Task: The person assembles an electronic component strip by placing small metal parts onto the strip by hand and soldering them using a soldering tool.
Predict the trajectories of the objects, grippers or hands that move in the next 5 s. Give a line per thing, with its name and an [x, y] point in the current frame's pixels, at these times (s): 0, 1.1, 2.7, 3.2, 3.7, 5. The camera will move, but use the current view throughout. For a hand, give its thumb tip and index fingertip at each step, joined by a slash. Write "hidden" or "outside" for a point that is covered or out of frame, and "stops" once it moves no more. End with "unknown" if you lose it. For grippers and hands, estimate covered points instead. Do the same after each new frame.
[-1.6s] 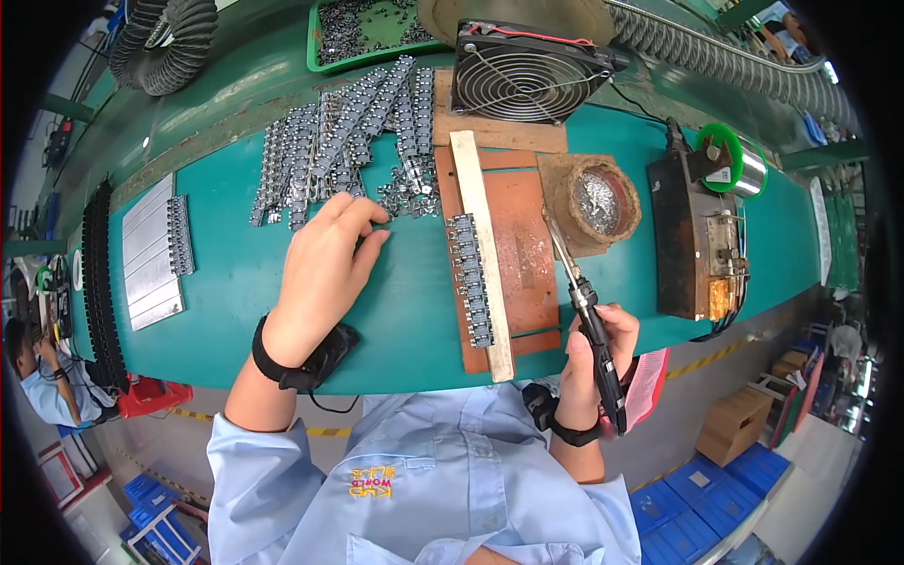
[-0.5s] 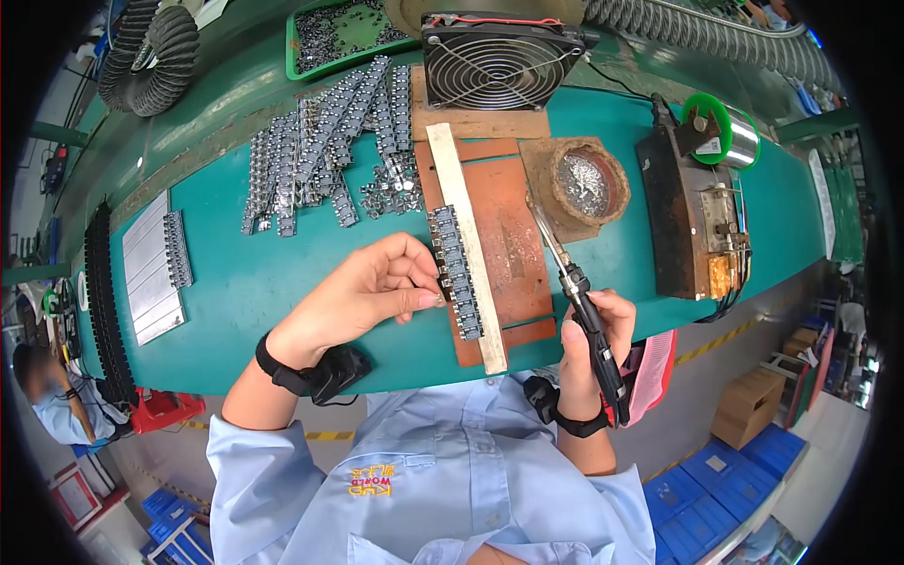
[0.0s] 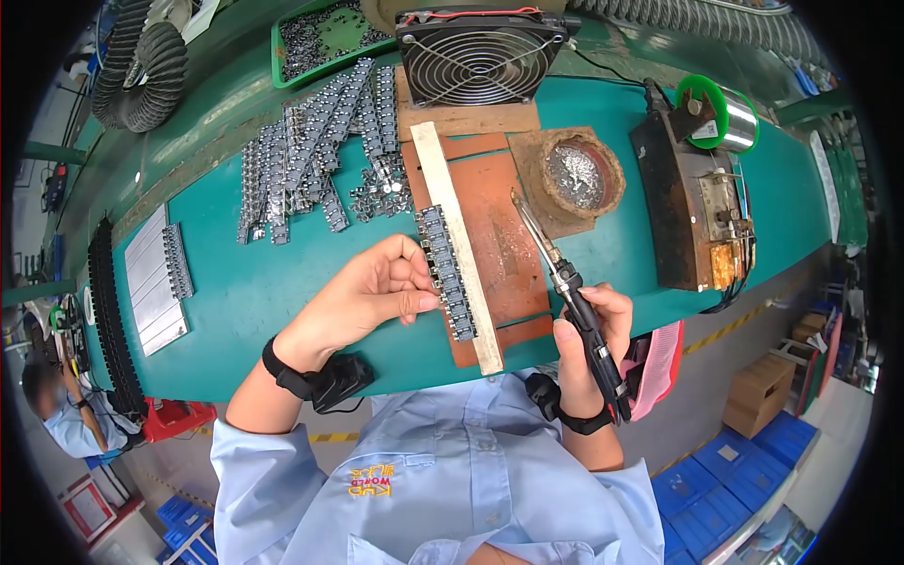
black-handled soldering iron: [576, 301] [577, 298] [529, 388] [536, 378] [534, 383] hidden
right hand: [557, 323]/[584, 292] [555, 325]/[586, 290] [509, 417]/[539, 382] [517, 412]/[548, 374] [519, 415]/[547, 378] unknown

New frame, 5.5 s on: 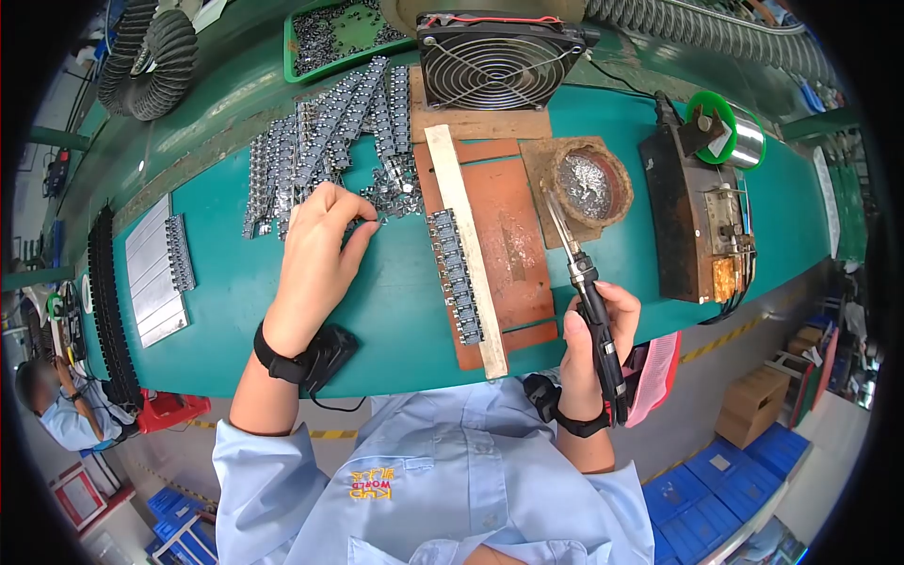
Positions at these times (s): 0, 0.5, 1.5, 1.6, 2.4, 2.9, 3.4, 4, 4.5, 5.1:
black-handled soldering iron: [588, 291] [587, 295] [588, 296] [588, 297] [587, 299] [582, 297] [585, 340] [539, 398] stops
small metal part: [380, 220] [435, 296] [455, 320] [456, 319] [458, 318] [456, 316] stops
left hand: [366, 226]/[366, 214] [422, 292]/[421, 284] [446, 319]/[444, 287] [446, 318]/[444, 286] [454, 317]/[448, 323] [449, 316]/[451, 324] stops
right hand: [569, 315]/[599, 286] [567, 313]/[597, 286] [565, 315]/[597, 285] [565, 316]/[597, 284] [559, 319]/[597, 290] [559, 321]/[591, 289] [566, 377]/[606, 335] [528, 429]/[548, 388] [526, 425]/[542, 386] [532, 428]/[552, 387]

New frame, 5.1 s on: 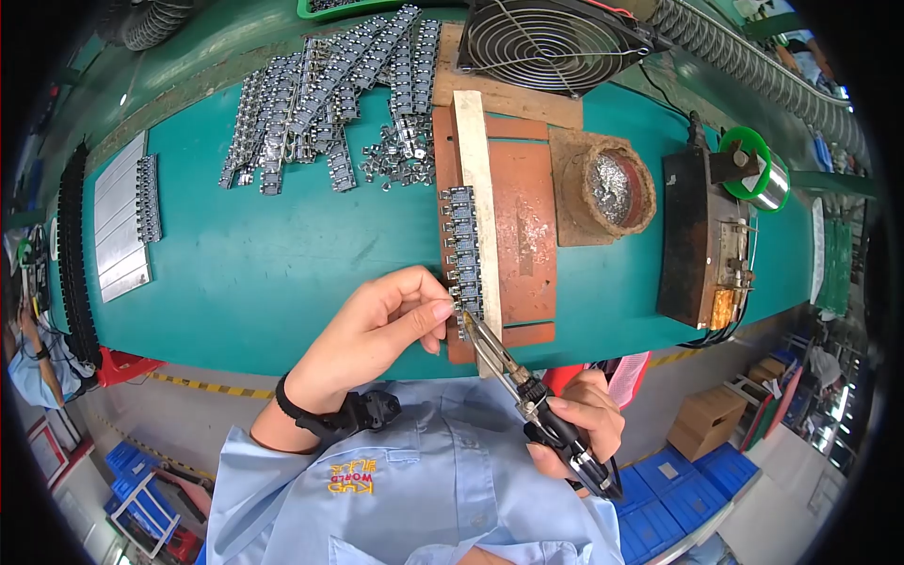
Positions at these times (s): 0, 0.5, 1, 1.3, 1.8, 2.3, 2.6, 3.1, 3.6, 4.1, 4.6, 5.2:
black-handled soldering iron: [541, 408] [538, 409] [571, 337] [538, 316] [523, 307] [613, 355] [605, 366] [547, 346] [547, 341] [517, 347] [572, 376] [537, 412]
right hand: [525, 437]/[556, 400] [524, 441]/[553, 398] [523, 372]/[567, 344] [494, 352]/[509, 333] [491, 343]/[492, 321] [584, 397]/[638, 341] [583, 410]/[632, 352] [493, 383]/[535, 354] [493, 382]/[536, 353] [471, 384]/[502, 370] [511, 421]/[574, 373] [519, 436]/[549, 399]

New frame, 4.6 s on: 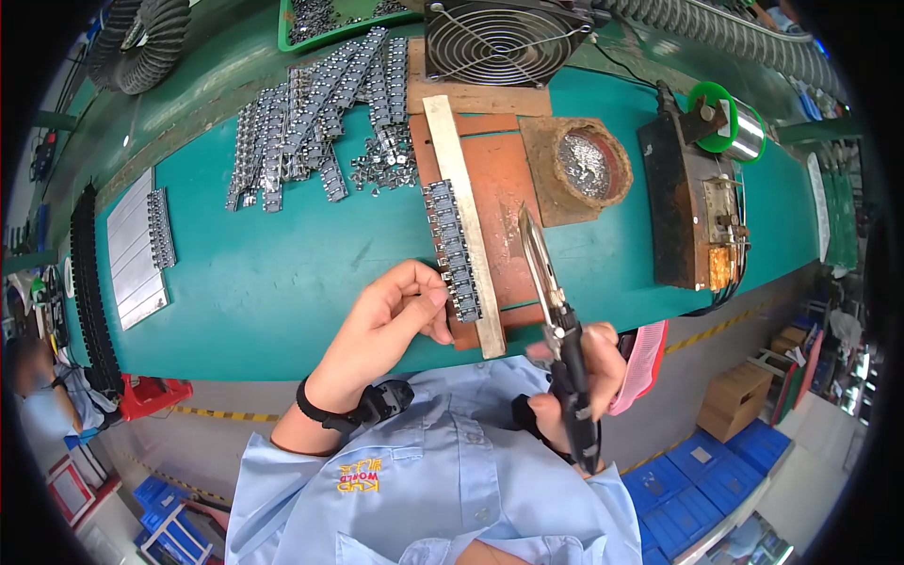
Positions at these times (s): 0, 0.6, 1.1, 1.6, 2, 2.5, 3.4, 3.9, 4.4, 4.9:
black-handled soldering iron: [565, 343] [538, 385] [537, 386] [632, 294] [588, 286] [585, 293] [578, 291] [579, 291] [580, 290] [579, 364]
small metal part: hidden hidden hidden hidden hidden [382, 192] [455, 306] stops
left hand: [439, 291]/[444, 298] [436, 290]/[438, 299] [393, 264]/[399, 273] [378, 253]/[386, 264] [369, 249]/[366, 237] [373, 199]/[370, 188] [447, 302]/[446, 306] [448, 304]/[447, 308] stops
right hand: [511, 395]/[566, 339] [524, 413]/[545, 369] [525, 418]/[547, 371] [602, 319]/[639, 293] [583, 326]/[608, 282] [568, 326]/[600, 290] [561, 325]/[595, 288] unknown

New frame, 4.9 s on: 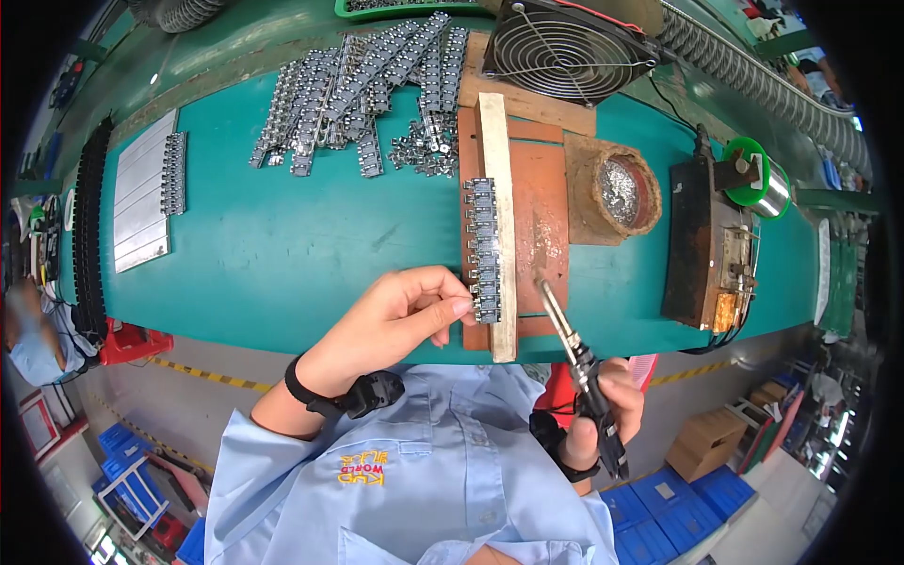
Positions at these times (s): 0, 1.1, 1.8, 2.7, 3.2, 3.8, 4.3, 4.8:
black-handled soldering iron: [588, 381] [547, 403] [556, 400] [570, 397] [576, 395] [608, 317] [613, 328] [609, 327]
right hand: [574, 427]/[603, 381] [533, 436]/[568, 403] [542, 429]/[574, 403] unknown

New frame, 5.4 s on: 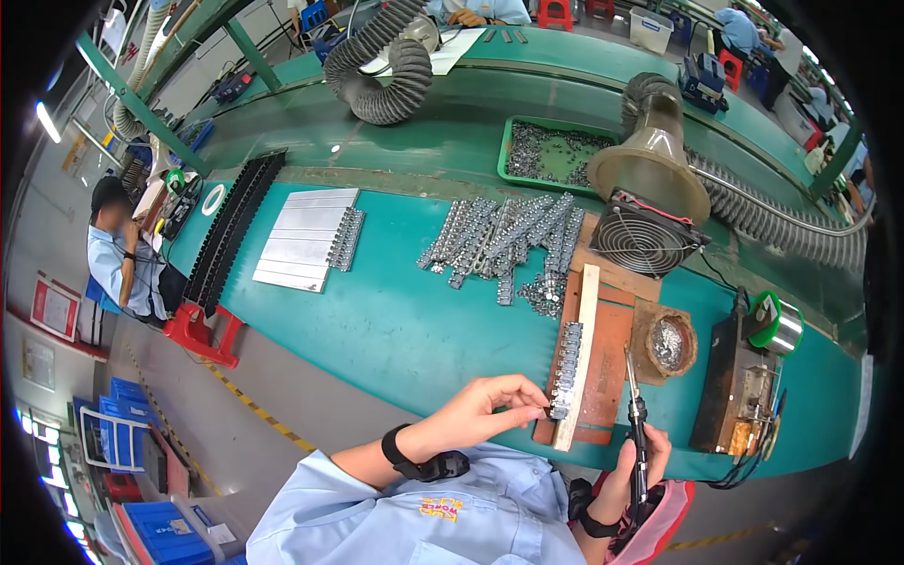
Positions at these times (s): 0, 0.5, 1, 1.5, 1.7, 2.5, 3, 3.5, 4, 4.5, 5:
black-handled soldering iron: [637, 431] [637, 428] [636, 425] [636, 423] [635, 422] [634, 436] [592, 486] [590, 483] [591, 484] [591, 484] [659, 419]
left hand: [535, 413]/[543, 408] [539, 420]/[544, 408] [547, 417]/[547, 407] [545, 406]/[545, 392] stops

